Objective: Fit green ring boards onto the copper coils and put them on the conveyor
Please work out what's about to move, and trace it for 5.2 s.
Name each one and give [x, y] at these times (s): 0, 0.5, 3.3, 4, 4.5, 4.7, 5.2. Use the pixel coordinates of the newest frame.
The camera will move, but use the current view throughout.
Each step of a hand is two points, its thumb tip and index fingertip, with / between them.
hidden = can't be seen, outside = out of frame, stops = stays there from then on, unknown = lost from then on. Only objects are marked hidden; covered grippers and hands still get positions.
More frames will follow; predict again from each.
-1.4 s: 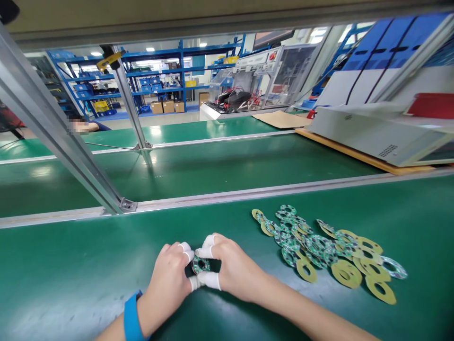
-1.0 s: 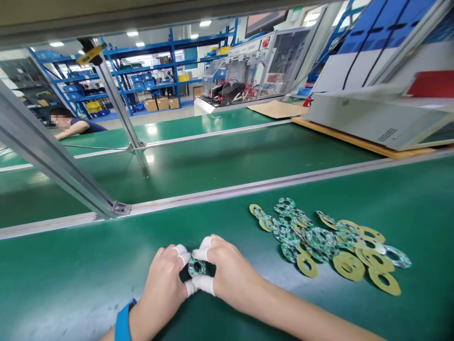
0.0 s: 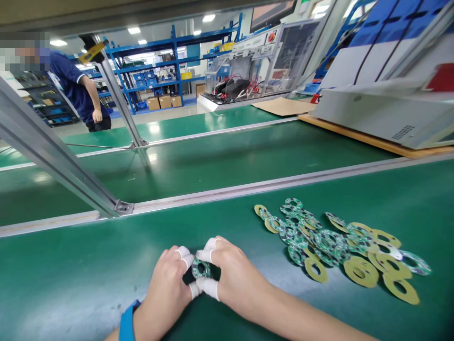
copper coil: [200, 273] [200, 273] hidden [191, 283] [193, 280] [189, 280] [145, 193]
green ring board: [201, 269] [201, 269] [201, 270] [193, 278] [194, 276] [192, 277] [143, 189]
left hand: [201, 276]/[194, 274] [202, 273]/[195, 276] [217, 276]/[210, 266] [215, 285]/[209, 265] [216, 284]/[209, 261] [216, 289]/[208, 259] [159, 188]/[156, 188]
right hand: [200, 281]/[199, 273] [202, 279]/[200, 274] [210, 272]/[200, 257] [208, 253]/[210, 258] [220, 279]/[223, 290] outside [216, 312]/[201, 277]

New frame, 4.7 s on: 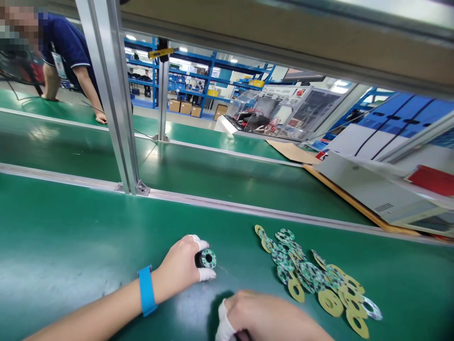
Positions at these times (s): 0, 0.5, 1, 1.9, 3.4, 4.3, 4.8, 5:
copper coil: [204, 260] [170, 180] [95, 172] stops
green ring board: [208, 259] [171, 176] [94, 168] stops
copper coil: hidden [212, 271] [209, 255] [208, 258] [208, 258] [208, 258] [208, 258] [205, 251]
green ring board: [259, 230] [259, 230] [259, 230] [259, 230] [261, 231] [226, 248] [219, 247] [225, 239]
left hand: [214, 279]/[210, 254] [178, 180]/[174, 179] [199, 265]/[214, 233] [193, 251]/[208, 239] [197, 224]/[197, 236] [218, 243]/[211, 259] [217, 243]/[208, 259] [218, 256]/[211, 248]
right hand: outside [215, 294]/[206, 265] [213, 262]/[206, 246] [228, 250]/[222, 246] [250, 227]/[252, 221] [232, 256]/[218, 236] [220, 255]/[219, 235] [224, 247]/[222, 232]

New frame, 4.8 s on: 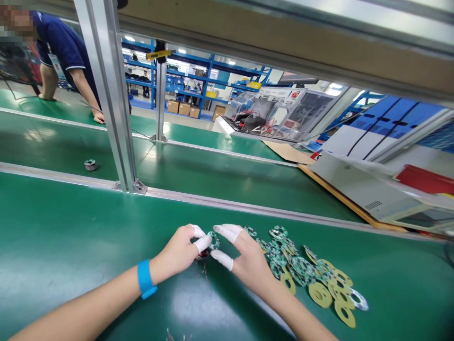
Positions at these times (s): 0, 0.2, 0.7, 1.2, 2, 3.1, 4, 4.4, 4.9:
green ring board: [213, 241] [218, 233] [213, 240] [203, 248] [202, 248] [204, 248] [207, 249] stops
left hand: [211, 237]/[203, 253] [213, 251]/[206, 244] [209, 273]/[194, 251] [211, 264]/[194, 252] [212, 260]/[193, 253] [211, 260]/[194, 255] [208, 259]/[195, 256] stops
right hand: [214, 249]/[214, 231] [219, 242]/[217, 228] [214, 248]/[210, 238] [206, 256]/[201, 243] [204, 257]/[201, 242] [205, 257]/[199, 250] [204, 261]/[200, 255] [204, 261]/[201, 256] [203, 261]/[204, 259]

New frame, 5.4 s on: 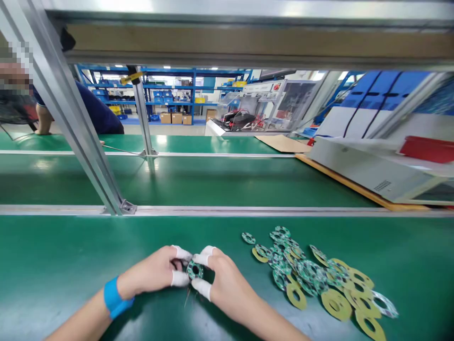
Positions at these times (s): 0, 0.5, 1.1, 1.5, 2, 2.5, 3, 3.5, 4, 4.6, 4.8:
left hand: [193, 282]/[195, 274] [191, 260]/[190, 269] [190, 260]/[189, 264] [189, 260]/[189, 262] [189, 261]/[187, 262] [191, 300]/[196, 276] [202, 284]/[196, 281] [199, 287]/[195, 284] [199, 288]/[194, 283] [203, 289]/[191, 281] [199, 289]/[192, 283]
right hand: [197, 281]/[192, 274] [198, 283]/[187, 271] [198, 282]/[187, 272] [197, 280]/[186, 270] [194, 279]/[185, 270] [198, 284]/[186, 270] [198, 286]/[190, 277] [199, 286]/[192, 271] [199, 283]/[193, 270] [197, 282]/[196, 257] [192, 284]/[197, 284]

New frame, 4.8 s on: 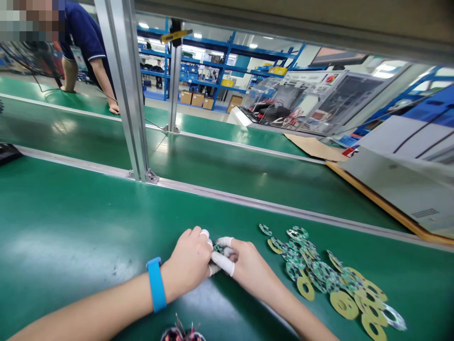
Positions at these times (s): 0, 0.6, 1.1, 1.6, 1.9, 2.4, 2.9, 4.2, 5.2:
copper coil: [216, 253] [215, 255] [206, 250] [207, 250] [207, 250] [208, 250] [206, 249] [208, 251] [209, 251]
green ring board: [219, 249] [218, 252] [207, 247] stops
left hand: [214, 261]/[206, 255] [219, 269]/[209, 257] [207, 268]/[207, 238] [191, 247]/[205, 240] [209, 269]/[202, 251] [210, 263]/[200, 251] [208, 265]/[202, 250] [205, 240]/[205, 245] [203, 240]/[204, 242]
right hand: [212, 255]/[214, 256] [212, 257]/[220, 268] [216, 244]/[211, 241] [209, 256]/[205, 238] [210, 256]/[206, 241] [211, 254]/[207, 239] [211, 255]/[207, 241] [208, 257]/[202, 243] [207, 255]/[201, 245]

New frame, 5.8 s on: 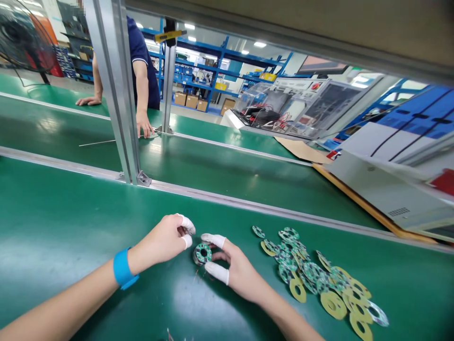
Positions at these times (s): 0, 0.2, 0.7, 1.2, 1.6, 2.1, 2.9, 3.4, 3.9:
copper coil: [201, 257] [203, 257] [206, 255] [205, 256] [204, 257] [202, 259] [202, 257] [178, 174] [171, 173]
green ring board: [204, 253] [204, 253] [207, 252] [205, 251] [205, 253] [205, 255] [205, 255] [179, 171] [171, 169]
copper coil: outside outside outside outside outside outside outside [208, 265] [199, 242]
left hand: [184, 239]/[196, 237] [186, 244]/[200, 243] [197, 265]/[197, 274] [202, 277]/[202, 275] [188, 241]/[201, 233] [211, 274]/[202, 250] [212, 270]/[204, 251] [185, 174]/[181, 169] [204, 259]/[205, 224]
right hand: [207, 266]/[200, 240] [207, 266]/[200, 243] [208, 266]/[200, 247] [209, 264]/[199, 248] [217, 251]/[211, 238] [210, 247]/[211, 251] [217, 338]/[202, 330] [207, 286]/[199, 269] [212, 251]/[213, 243]

